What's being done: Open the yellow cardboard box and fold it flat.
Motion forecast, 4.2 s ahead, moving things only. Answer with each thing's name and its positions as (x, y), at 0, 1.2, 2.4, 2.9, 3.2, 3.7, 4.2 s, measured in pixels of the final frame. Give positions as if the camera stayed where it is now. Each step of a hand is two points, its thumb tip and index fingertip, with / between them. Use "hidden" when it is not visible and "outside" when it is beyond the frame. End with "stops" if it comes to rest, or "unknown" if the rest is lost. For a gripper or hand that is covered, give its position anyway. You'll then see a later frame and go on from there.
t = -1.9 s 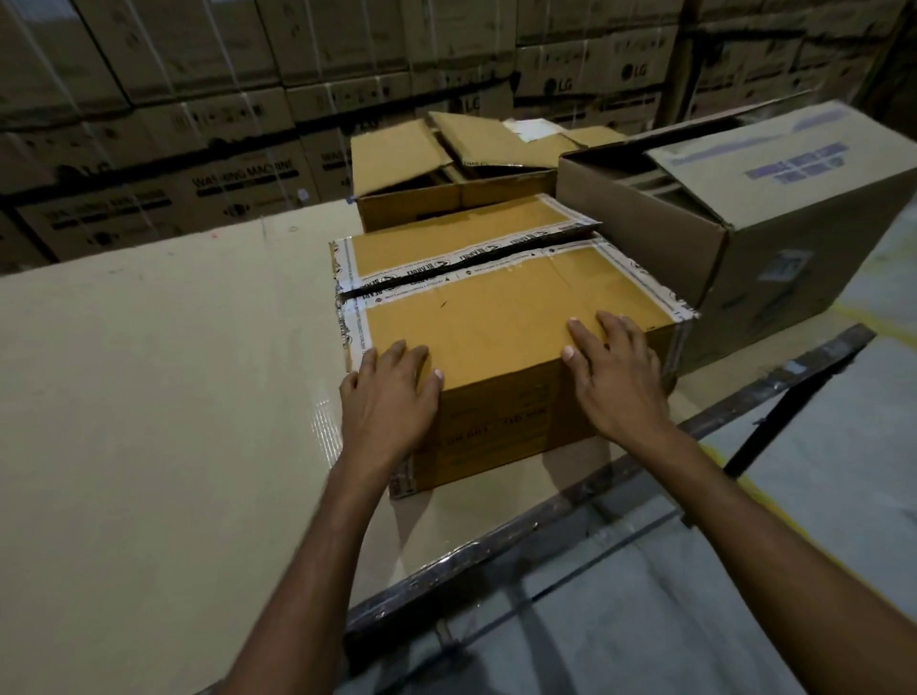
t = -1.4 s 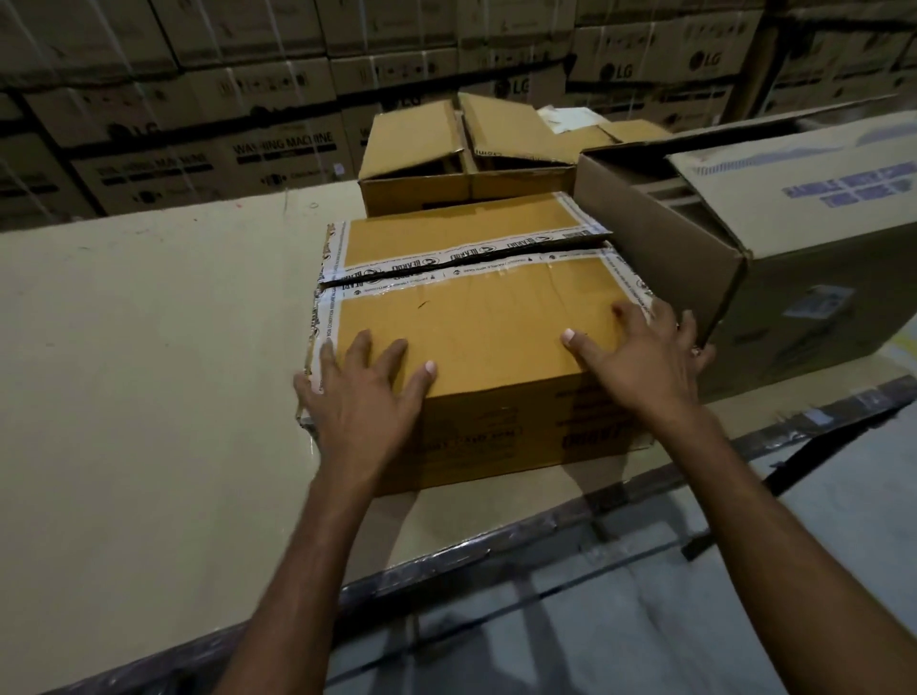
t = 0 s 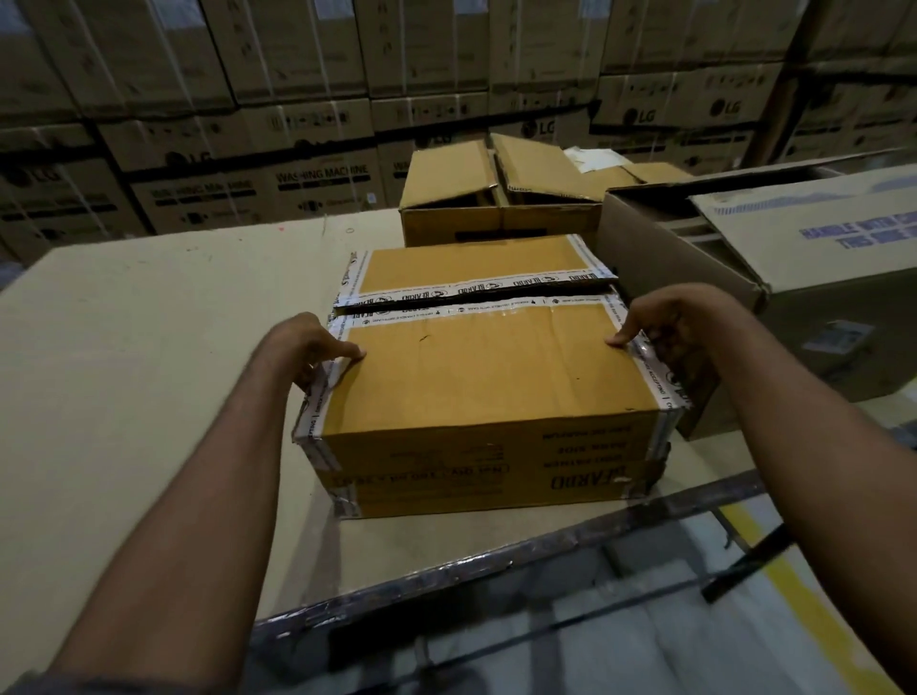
yellow cardboard box with white tape: (484, 365) (467, 360) (63, 380) outside outside outside outside
left hand: (367, 362)/(322, 355) (340, 351)/(291, 351) outside outside outside outside outside
right hand: (609, 354)/(637, 337) (594, 351)/(615, 337) (340, 465)/(386, 385) (41, 528)/(117, 427) outside outside/(45, 486) outside/(46, 459)

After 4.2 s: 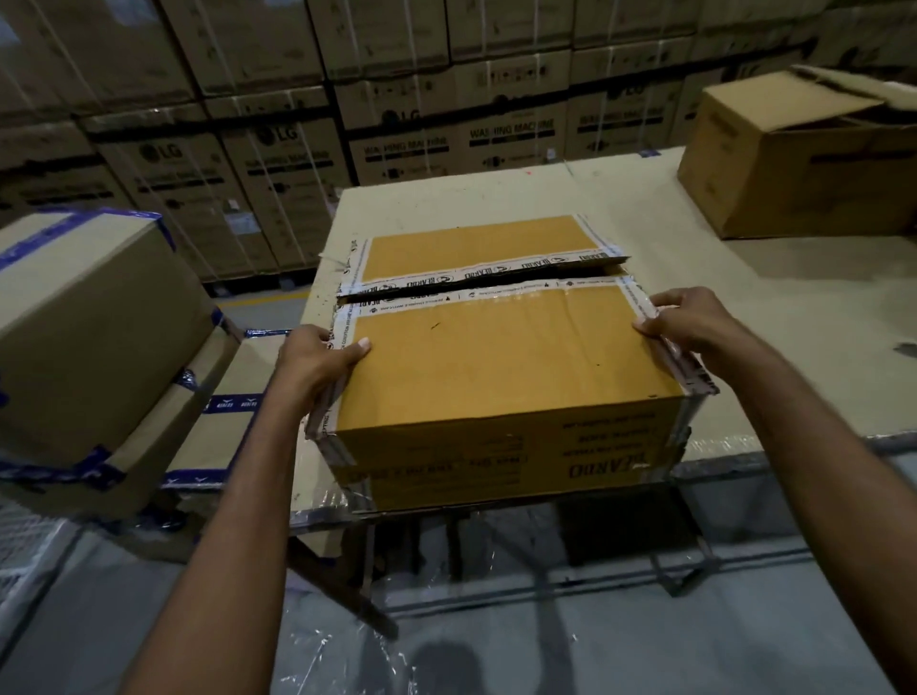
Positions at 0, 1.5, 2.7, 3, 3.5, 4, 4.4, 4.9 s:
yellow cardboard box with white tape: (502, 358) (509, 380) (538, 446) (529, 428) (497, 376) (486, 292) (484, 260) (484, 322)
left hand: (367, 336)/(326, 334) (251, 309)/(288, 345) (531, 560)/(506, 503) (496, 399)/(475, 350) (452, 284)/(449, 252) (432, 161)/(427, 138) (439, 153)/(423, 95) (457, 228)/(440, 215)
right hand: (633, 321)/(647, 301) (745, 283)/(711, 305) (654, 522)/(620, 496) (588, 362)/(577, 310) (546, 273)/(524, 247) (539, 160)/(536, 123) (514, 168)/(521, 89) (510, 220)/(518, 212)

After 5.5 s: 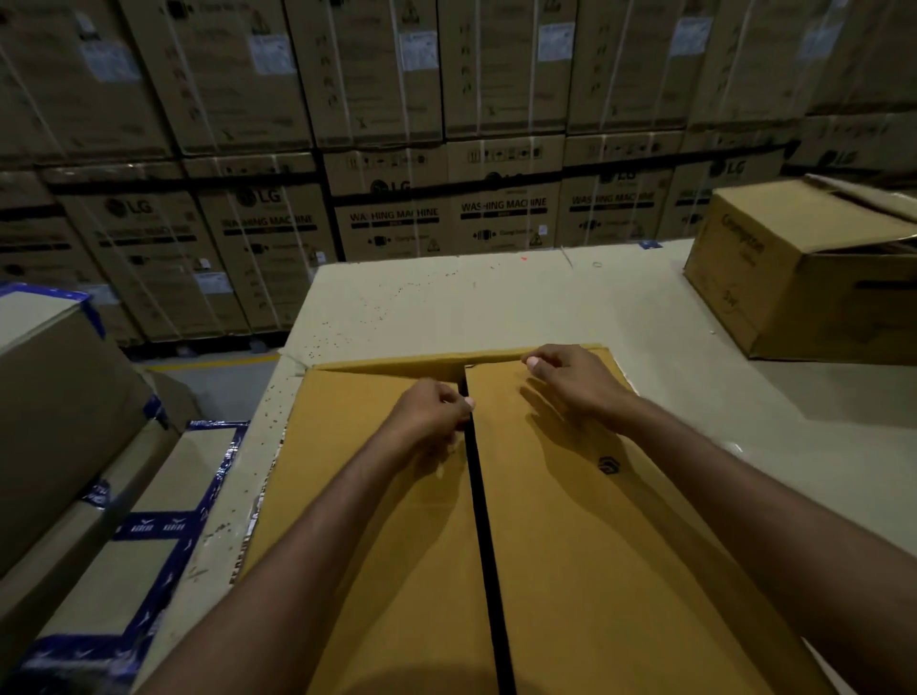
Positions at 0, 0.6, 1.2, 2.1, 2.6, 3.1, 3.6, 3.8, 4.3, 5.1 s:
yellow cardboard box with white tape: (487, 523) (496, 564) (528, 553) (544, 603) (539, 633) (533, 621) (466, 611) (482, 620) (490, 589) (600, 447)
left hand: (472, 396)/(469, 416) (498, 351)/(496, 342) (656, 317)/(659, 280) (645, 397)/(643, 366) (396, 436)/(393, 412) (164, 632)/(247, 498) outside (119, 682)/outside (295, 624)/(247, 558) outside
right hand: (533, 359)/(526, 359) (513, 413)/(534, 346) (775, 329)/(755, 287) (782, 479)/(757, 454) (526, 518)/(505, 535) (449, 435)/(414, 443) (322, 503)/(281, 492) (354, 565)/(326, 556) (482, 620)/(468, 606) outside

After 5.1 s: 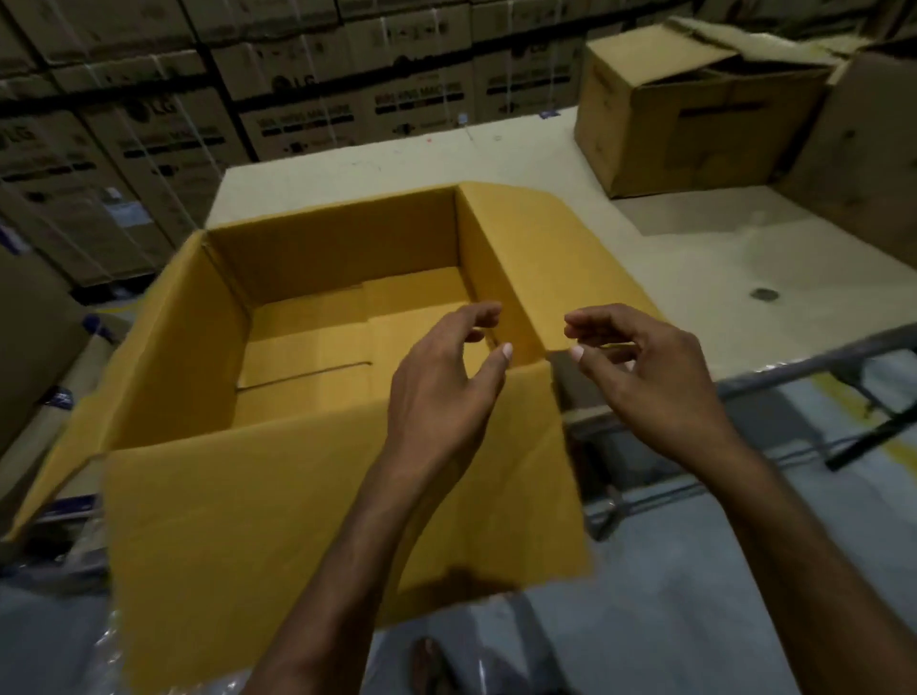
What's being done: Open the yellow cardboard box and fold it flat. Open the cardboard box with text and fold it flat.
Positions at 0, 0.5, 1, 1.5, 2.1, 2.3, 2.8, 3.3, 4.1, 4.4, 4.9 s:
Harpic box printed HANDLE WITH CARE: (860, 150) (860, 150) (860, 150) (860, 150) (860, 150) (860, 150) outside outside outside outside outside
left hand: (521, 346)/(509, 301) (907, 445)/(899, 382) outside outside outside outside outside outside outside outside outside
right hand: (589, 353)/(581, 322) outside outside outside outside outside outside outside outside outside outside

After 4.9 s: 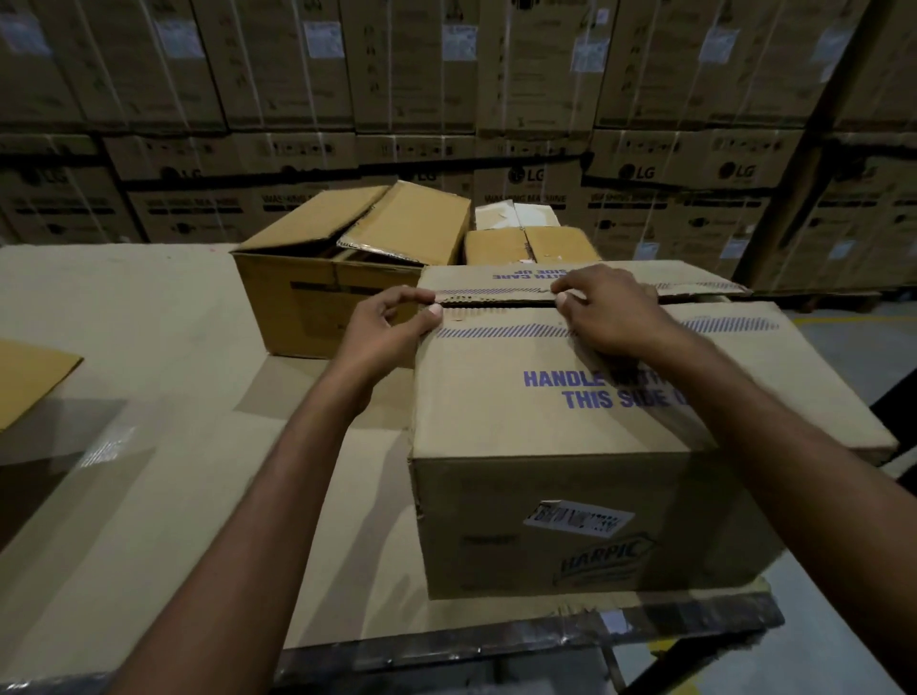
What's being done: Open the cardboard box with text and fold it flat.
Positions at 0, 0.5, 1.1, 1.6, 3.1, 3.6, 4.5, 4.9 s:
brown Crompton cardboard box: (344, 272) (344, 272) (354, 266) (362, 271) (4, 34) outside outside outside
Harpic box printed HANDLE WITH CARE: (609, 423) (559, 425) (559, 425) (559, 425) (559, 425) (559, 425) hidden hidden
left hand: (437, 303)/(435, 289) (285, 254)/(289, 253) (290, 229)/(278, 211) (297, 234)/(275, 224) outside outside unknown
right hand: (558, 290)/(551, 285) (348, 249)/(373, 249) (387, 241)/(418, 237) (389, 248)/(441, 258) (65, 124)/(237, 89) outside outside outside

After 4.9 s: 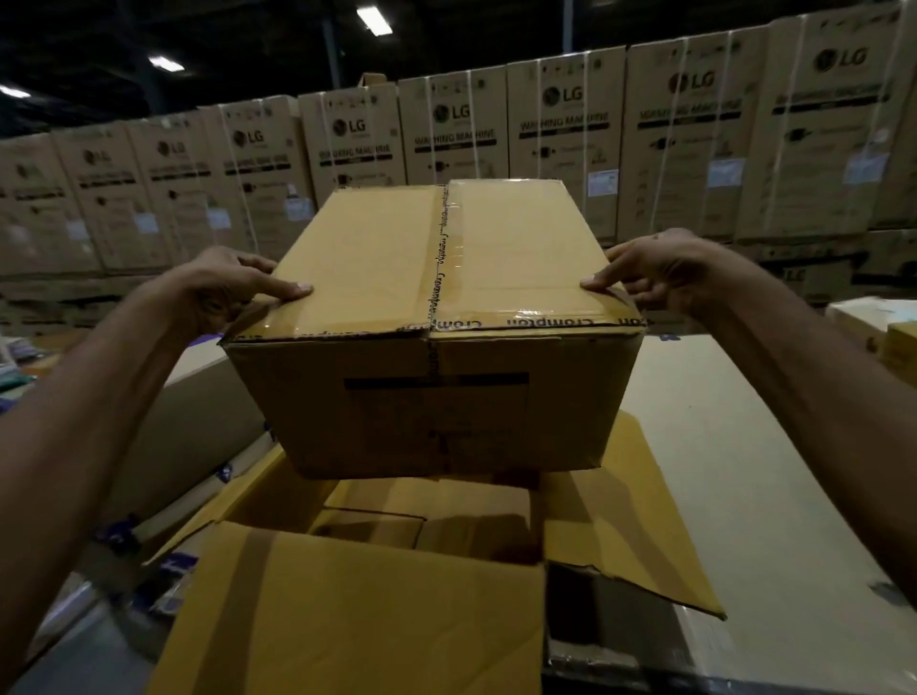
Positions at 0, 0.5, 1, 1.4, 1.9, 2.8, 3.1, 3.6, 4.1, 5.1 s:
brown Crompton cardboard box: (441, 330) (394, 390) (372, 409) (386, 431) (391, 452) (348, 452) (338, 447) (362, 453) (343, 453) (367, 446)
left hand: (308, 297)/(294, 284) (282, 325)/(281, 318) (265, 338)/(266, 333) (287, 388)/(282, 377) (298, 446)/(287, 429) (248, 470)/(252, 439) (210, 448)/(193, 410) (198, 489)/(182, 481) (230, 460)/(242, 452) (300, 458)/(300, 437)
right hand: (578, 288)/(593, 266) (508, 342)/(536, 328) (492, 338)/(514, 334) (496, 397)/(522, 384) (494, 475)/(520, 461) (363, 410)/(351, 407) (286, 447)/(258, 403) (257, 458)/(238, 454) (338, 450)/(338, 419) (484, 462)/(474, 449)

